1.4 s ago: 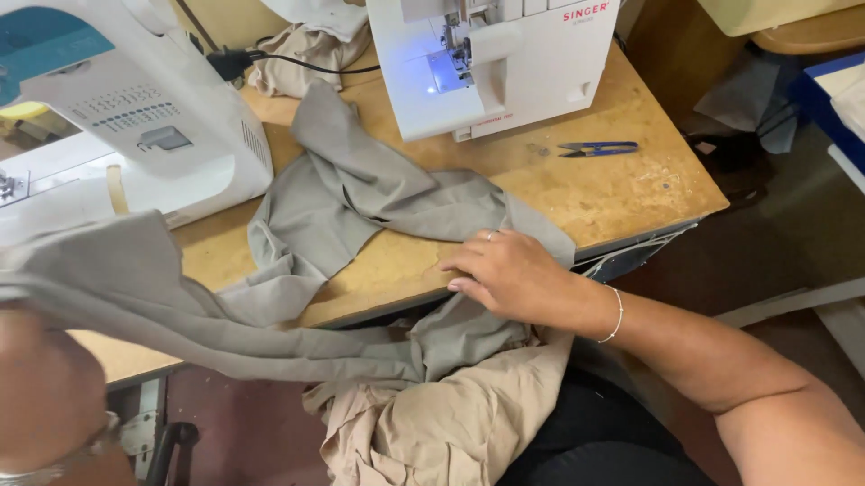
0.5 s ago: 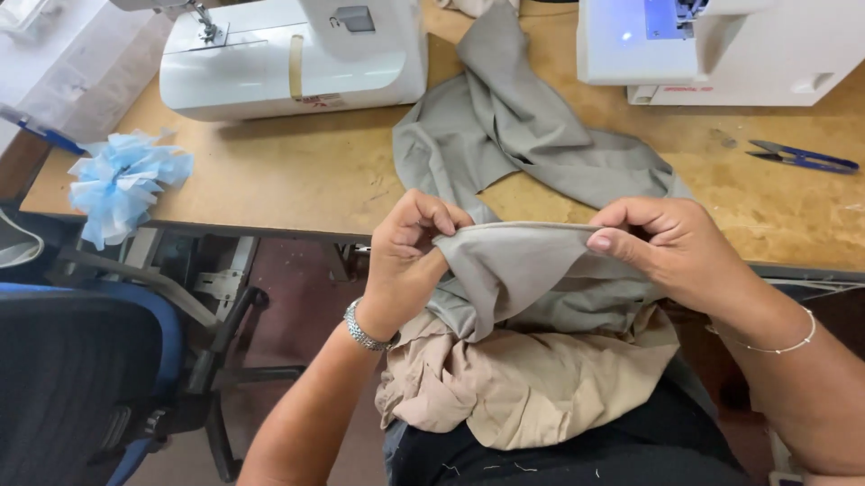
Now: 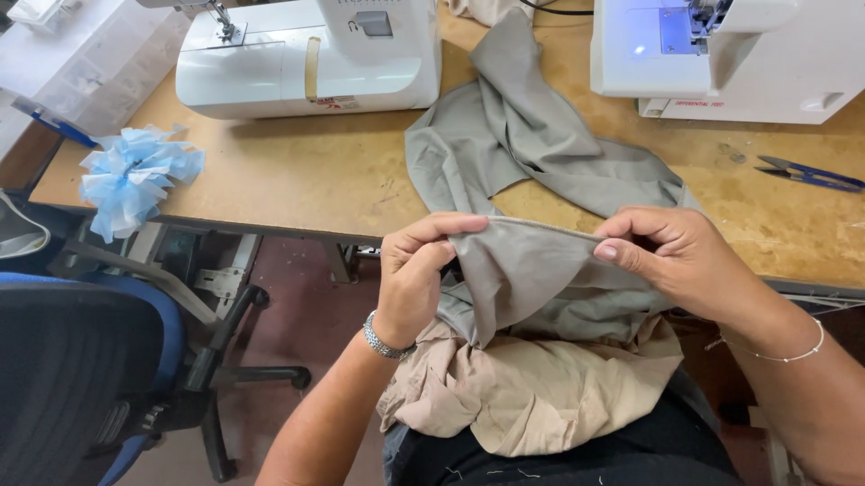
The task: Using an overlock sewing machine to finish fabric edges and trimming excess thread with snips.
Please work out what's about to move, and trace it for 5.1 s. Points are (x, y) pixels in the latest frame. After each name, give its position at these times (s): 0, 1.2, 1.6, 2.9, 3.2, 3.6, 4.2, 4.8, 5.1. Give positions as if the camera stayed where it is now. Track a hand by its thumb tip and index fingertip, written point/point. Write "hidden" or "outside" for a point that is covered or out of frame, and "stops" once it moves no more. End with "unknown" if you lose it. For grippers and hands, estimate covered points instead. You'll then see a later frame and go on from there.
grey fabric garment: (541, 243) (577, 186) (571, 184) (514, 214) (509, 184) (511, 188) (520, 202) (527, 198) (528, 194)
blue thread snips: (811, 175) (811, 175) (783, 167) hidden (458, 3) (493, 239) (525, 279) stops
left hand: (451, 245)/(477, 224) (546, 253)/(543, 253) (540, 253)/(547, 248) (485, 288)/(477, 272) (480, 226)/(475, 219) (483, 275)/(487, 268) (494, 285)/(498, 277) (508, 286)/(511, 275) (510, 285)/(512, 277)
right hand: (598, 248)/(593, 256) (801, 173)/(805, 148) (800, 172)/(784, 158) unknown

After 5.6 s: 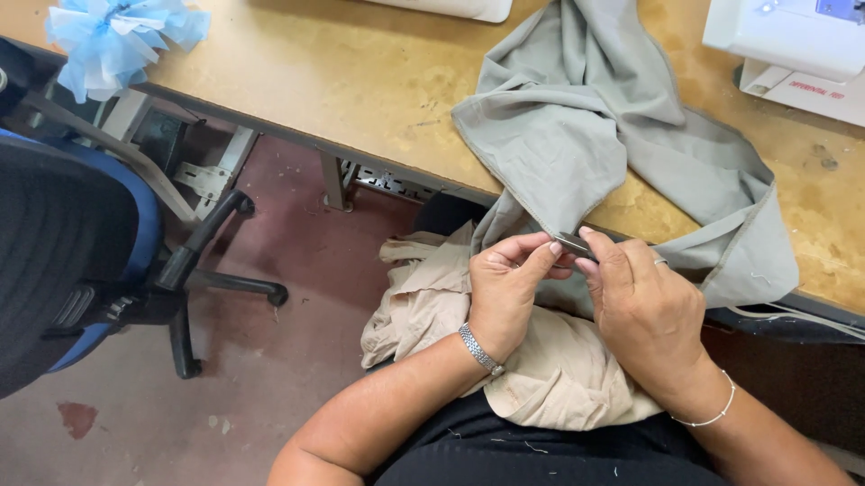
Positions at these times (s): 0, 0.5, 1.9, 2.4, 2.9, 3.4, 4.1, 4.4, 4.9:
right hand: (582, 255)/(592, 227) (579, 254)/(593, 226) (583, 255)/(594, 221) (576, 241)/(591, 219) (591, 257)/(606, 233) (585, 255)/(601, 230) (576, 248)/(594, 236) (586, 254)/(602, 232) (593, 256)/(612, 234)

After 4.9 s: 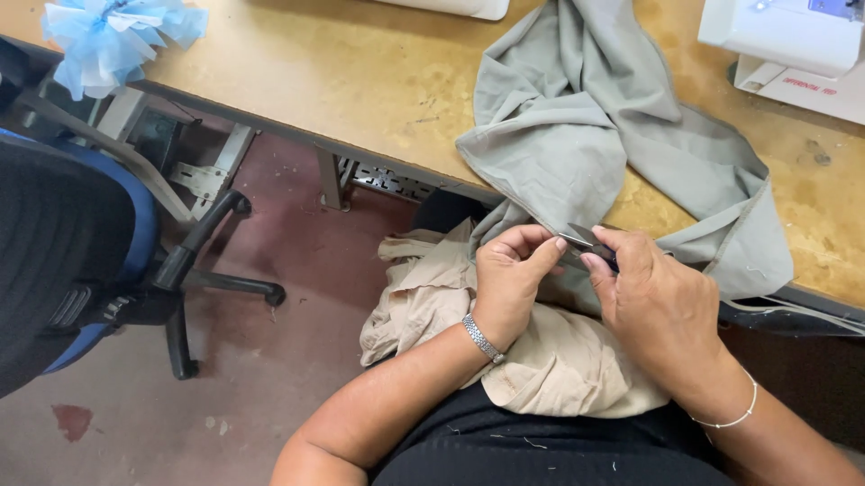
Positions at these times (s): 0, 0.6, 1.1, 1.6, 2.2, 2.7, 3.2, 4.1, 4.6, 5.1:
blue thread snips: (592, 246) (590, 246) (583, 241) (579, 236) (565, 232) (561, 227) (591, 237) (577, 232) (574, 230) (560, 223)
left hand: (562, 241)/(559, 239) (564, 244)/(559, 243) (563, 245)/(560, 244) (558, 245)/(558, 236) (556, 241)/(555, 234) (559, 240)/(558, 234) (549, 227)/(542, 223) (553, 233)/(554, 231) stops
right hand: (589, 254)/(607, 232) (586, 255)/(603, 233) (579, 250)/(594, 225) (576, 246)/(589, 233) (569, 240)/(579, 229) (565, 234)/(575, 221) (589, 242)/(605, 219) (576, 240)/(586, 219) (570, 240)/(582, 222) (562, 232)/(574, 226)

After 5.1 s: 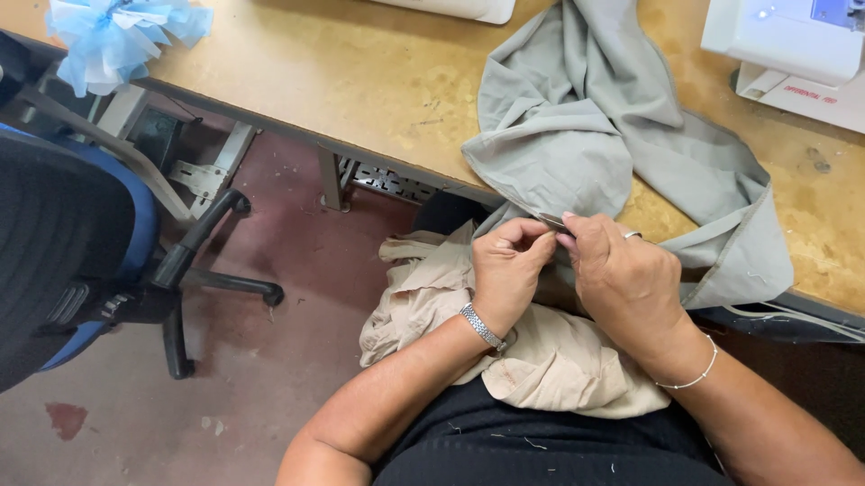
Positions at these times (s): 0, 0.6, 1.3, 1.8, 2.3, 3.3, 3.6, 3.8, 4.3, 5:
left hand: (550, 236)/(554, 229) (551, 238)/(551, 230) (551, 230)/(544, 227) (554, 233)/(550, 228) (547, 232)/(547, 226) (535, 216)/(532, 221) (542, 226)/(541, 218) (544, 225)/(542, 219) (544, 228)/(543, 222) (545, 230)/(546, 226)
right hand: (565, 234)/(577, 228) (568, 238)/(584, 217) (577, 238)/(585, 216) (575, 236)/(583, 217) (561, 232)/(572, 219) (578, 234)/(589, 214) (570, 233)/(580, 216) (569, 233)/(580, 217) (563, 231)/(572, 217) (559, 226)/(566, 216)

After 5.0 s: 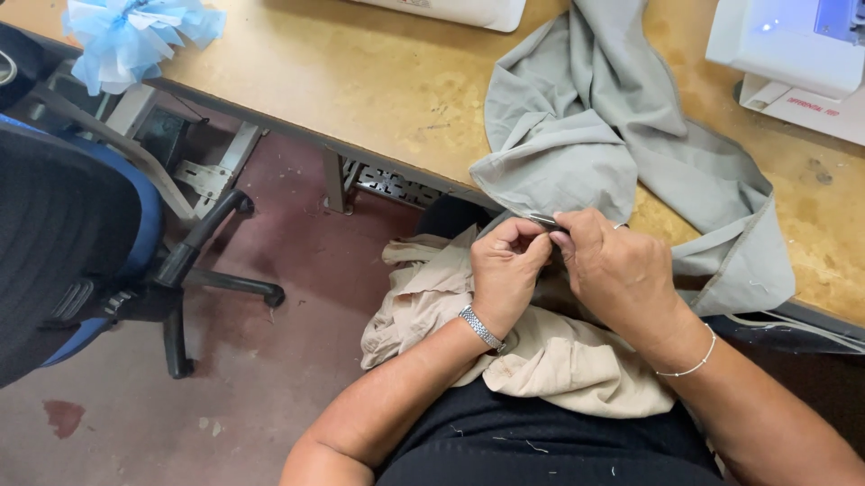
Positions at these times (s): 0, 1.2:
blue thread snips: (553, 224) (572, 231)

